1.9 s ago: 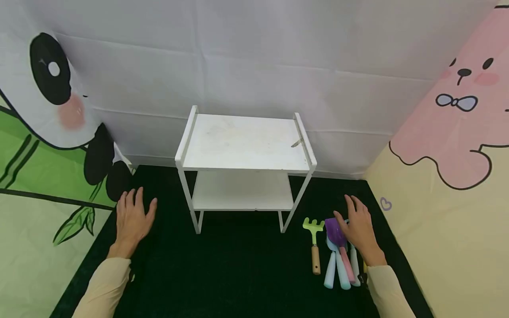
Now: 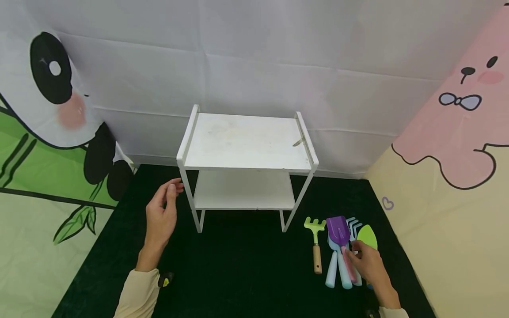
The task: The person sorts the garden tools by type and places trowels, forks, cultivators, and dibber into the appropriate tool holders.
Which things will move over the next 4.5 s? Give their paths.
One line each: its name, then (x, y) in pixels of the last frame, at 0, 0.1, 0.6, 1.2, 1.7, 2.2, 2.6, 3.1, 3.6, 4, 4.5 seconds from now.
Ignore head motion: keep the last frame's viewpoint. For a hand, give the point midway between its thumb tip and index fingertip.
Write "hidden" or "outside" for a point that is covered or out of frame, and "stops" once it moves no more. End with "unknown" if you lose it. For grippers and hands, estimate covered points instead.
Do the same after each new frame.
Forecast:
purple shovel with pink handle: (343, 246) (343, 246) (343, 246) (343, 244) (343, 244) (345, 242) (345, 242) (341, 240) (333, 240) (323, 241) (307, 240)
left hand: (171, 182) (173, 183) (184, 185) stops
right hand: (340, 247) (339, 248) (337, 252) (337, 251) (340, 252) (341, 250) (341, 250) (338, 250) (331, 250) (322, 251) (307, 250)

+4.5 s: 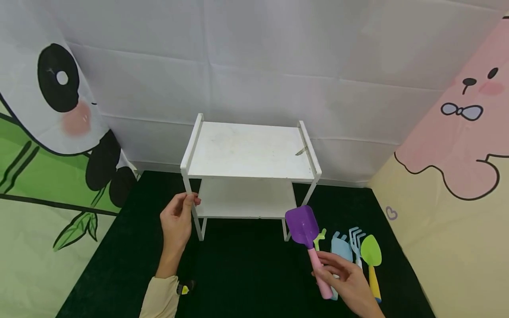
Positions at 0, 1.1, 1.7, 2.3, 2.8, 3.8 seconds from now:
purple shovel with pink handle: (311, 248) (287, 229) (279, 217) (270, 207) (261, 197) (243, 190)
right hand: (310, 259) (285, 241) (275, 227) (265, 215) (257, 204) (238, 195)

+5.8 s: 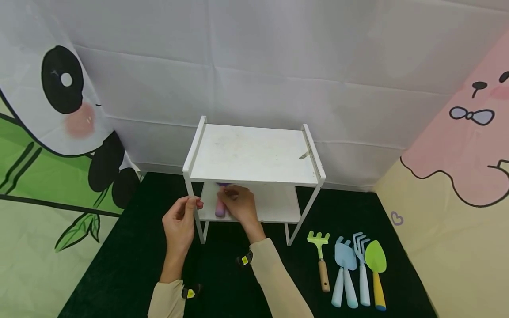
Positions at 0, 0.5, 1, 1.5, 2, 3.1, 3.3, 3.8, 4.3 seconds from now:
right hand: (215, 191) (217, 192) (223, 197) (231, 201) (245, 210) (277, 228) (282, 230) (294, 235) (305, 245)

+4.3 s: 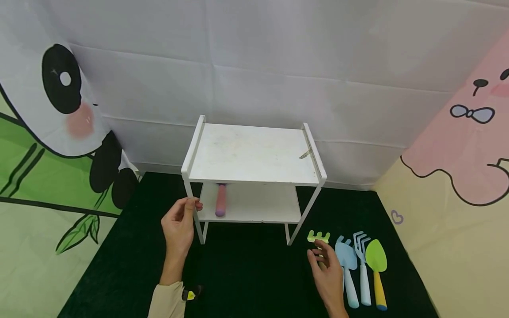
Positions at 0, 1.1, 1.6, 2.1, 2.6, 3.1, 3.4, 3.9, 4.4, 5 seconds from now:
green rake with wooden handle: (320, 251) (320, 251) (322, 264) (318, 266) (323, 269) (330, 273) (335, 279) hidden hidden hidden
right hand: (305, 244) (316, 263) (311, 266) (310, 263) (312, 263) (316, 262) (318, 262) (319, 264) (316, 264) (307, 258)

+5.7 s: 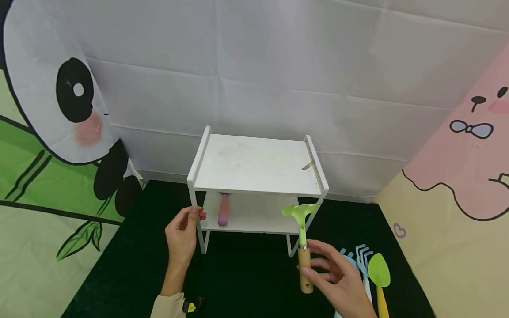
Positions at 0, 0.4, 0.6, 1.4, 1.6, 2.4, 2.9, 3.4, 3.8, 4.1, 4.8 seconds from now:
green rake with wooden handle: (303, 246) (295, 238) (291, 232) (277, 206) (273, 201) (263, 180) (257, 170) (251, 164) (241, 161) (236, 160) (230, 156)
right hand: (297, 253) (291, 246) (288, 242) (274, 216) (269, 211) (260, 189) (252, 179) (245, 172) (234, 169) (229, 166) (221, 162)

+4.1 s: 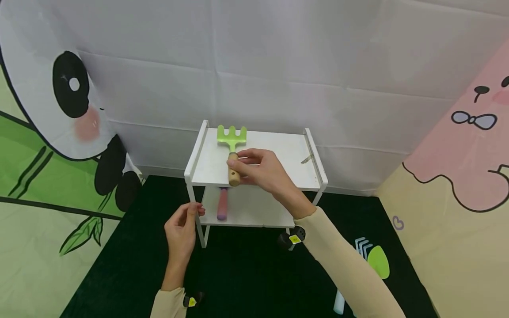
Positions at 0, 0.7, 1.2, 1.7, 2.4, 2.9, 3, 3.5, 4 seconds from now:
green rake with wooden handle: (233, 154) (227, 150) stops
right hand: (226, 161) (218, 156) (215, 155) (222, 158) (232, 168) (244, 186) (246, 188) (258, 198) (266, 209)

